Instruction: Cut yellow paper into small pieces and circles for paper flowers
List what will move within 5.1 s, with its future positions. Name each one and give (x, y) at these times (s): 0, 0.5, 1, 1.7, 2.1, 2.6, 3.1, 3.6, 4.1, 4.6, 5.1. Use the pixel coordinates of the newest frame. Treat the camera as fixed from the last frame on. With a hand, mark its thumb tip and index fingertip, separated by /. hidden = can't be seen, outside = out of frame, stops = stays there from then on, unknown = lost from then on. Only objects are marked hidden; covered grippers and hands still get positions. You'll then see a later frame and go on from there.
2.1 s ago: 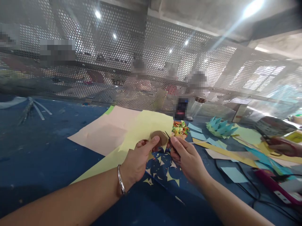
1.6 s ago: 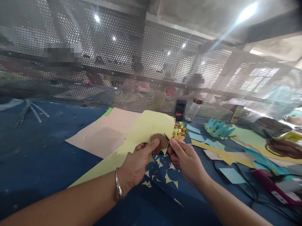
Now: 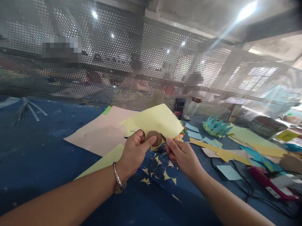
brown cardboard circle template: (153, 139) (152, 137) (156, 141) (156, 143) (156, 145) stops
red-handled scissors: (166, 142) (166, 142) (166, 143) (167, 145) (168, 147) (169, 146) (170, 148) (170, 148) (171, 150) (172, 153) (171, 149)
pale yellow paper sheet: (155, 122) (154, 119) (160, 122) (168, 125) (169, 127) (158, 128) (161, 127) (166, 127) (168, 130) (167, 132) (158, 130)
left hand: (158, 137)/(152, 141) (156, 137)/(147, 143) (161, 140)/(158, 140) (161, 141)/(153, 133) (161, 143)/(153, 134) (160, 144)/(152, 134) (161, 144)/(154, 131) (162, 145)/(157, 132) (161, 148)/(158, 133) (161, 151)/(160, 135) (161, 147)/(156, 133)

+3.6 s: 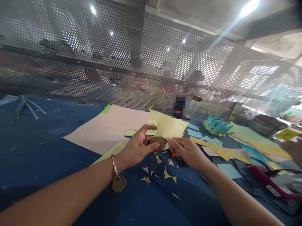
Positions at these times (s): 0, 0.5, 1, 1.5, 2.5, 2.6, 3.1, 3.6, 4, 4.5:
brown cardboard circle template: (157, 144) (157, 146) (156, 147) (156, 146) (160, 138) (157, 139) (158, 139) (160, 142) stops
red-handled scissors: (171, 147) (171, 149) (172, 152) (171, 147) (174, 141) (172, 145) (170, 142) (172, 147) stops
pale yellow paper sheet: (166, 126) (168, 129) (168, 131) (158, 129) (161, 124) (158, 124) (164, 122) (168, 124) (159, 125) (154, 126)
left hand: (162, 144)/(157, 131) (162, 147)/(159, 132) (161, 149)/(160, 133) (162, 145)/(156, 132) (165, 145)/(167, 139) (163, 143)/(165, 137) (163, 144)/(164, 140) (165, 147)/(167, 141) (165, 147)/(167, 144) (163, 148)/(164, 148)
right hand: (168, 140)/(174, 154) (168, 142)/(176, 155) (168, 144)/(177, 155) (164, 146)/(171, 151) (166, 140)/(167, 144) (168, 138)/(168, 146) (169, 137)/(172, 150) (169, 139)/(174, 153) (169, 140)/(176, 153) (169, 141)/(178, 154)

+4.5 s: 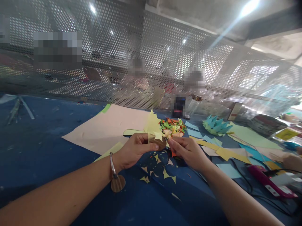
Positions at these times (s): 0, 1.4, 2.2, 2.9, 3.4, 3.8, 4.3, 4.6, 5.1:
brown cardboard circle template: (158, 143) (156, 146) (142, 127) (159, 145) (161, 143) (162, 143) (159, 142) (159, 141) (161, 144)
red-handled scissors: (171, 148) (169, 150) (172, 146) (173, 142) (177, 140) (177, 140) (175, 140) (174, 143) (172, 148)
pale yellow paper sheet: (153, 126) (152, 132) (151, 130) stops
left hand: (162, 148)/(163, 148) (157, 153)/(161, 152) (149, 132)/(149, 123) (162, 149)/(158, 138) (165, 142)/(165, 142) (165, 140)/(167, 143) (166, 143)/(166, 146) (163, 141)/(166, 141) (166, 145)/(166, 150)

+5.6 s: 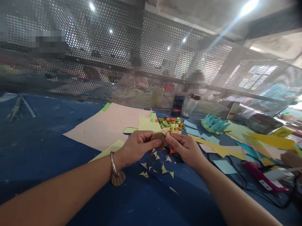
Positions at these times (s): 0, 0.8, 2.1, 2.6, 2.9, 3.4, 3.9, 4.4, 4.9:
brown cardboard circle template: (159, 140) (155, 141) (155, 140) (155, 140) (155, 141) (154, 142) stops
left hand: (163, 142)/(162, 147) (159, 144)/(155, 149) (159, 143)/(157, 146) (159, 145)/(158, 146) (158, 146)/(157, 147) (157, 148)/(155, 150) (156, 148)/(155, 152) (155, 149)/(154, 152) (154, 150)/(156, 152)

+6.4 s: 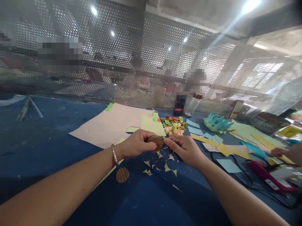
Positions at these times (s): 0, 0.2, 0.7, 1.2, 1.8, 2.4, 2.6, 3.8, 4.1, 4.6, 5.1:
brown cardboard circle template: (155, 142) (155, 143) (153, 142) (151, 150) (152, 163) (140, 156) (134, 157) (134, 157) (134, 157) hidden hidden
red-handled scissors: (167, 142) (166, 142) (170, 146) (168, 147) (167, 161) (161, 161) (162, 161) (169, 157) (171, 158) (163, 157) (164, 164)
small yellow paper circle: hidden hidden hidden hidden (148, 172) (149, 177) (149, 177) (147, 134) (150, 139) (152, 144) (155, 147)
left hand: (157, 149)/(160, 151) (156, 150)/(159, 151) (154, 150)/(159, 149) (156, 158)/(158, 148) (160, 171)/(157, 162) (147, 156)/(136, 159) (137, 148)/(134, 149) (152, 134)/(152, 135) (155, 134)/(155, 138) (155, 142)/(156, 141) (158, 145)/(162, 150)
right hand: (165, 140)/(174, 151) (165, 141)/(173, 152) (167, 139)/(178, 149) (164, 144)/(177, 152) (165, 161)/(174, 164) (162, 160)/(173, 163) (163, 161)/(173, 163) (167, 160)/(175, 160) (169, 159)/(175, 159) (161, 153)/(161, 148) (160, 152)/(160, 154)

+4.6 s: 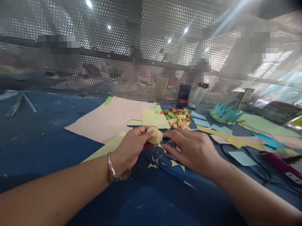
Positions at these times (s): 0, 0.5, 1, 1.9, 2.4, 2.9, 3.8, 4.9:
red-handled scissors: (170, 148) (172, 157) stops
small yellow paper circle: (155, 135) (159, 138) (159, 139) (160, 138) (159, 138) (163, 138) (160, 133) (160, 144)
left hand: (159, 132)/(159, 132) (163, 135)/(168, 141) (167, 145)/(172, 144) (166, 144)/(169, 145) (166, 143)/(167, 145) (163, 140)/(162, 147) (161, 134)/(160, 141) (156, 150)/(154, 151)
right hand: (166, 144)/(166, 139) (166, 143)/(165, 146) (165, 142)/(167, 144) (164, 140)/(167, 141) (166, 139)/(167, 141) (166, 141)/(170, 144) (171, 141)/(173, 144) (169, 149)/(170, 151)

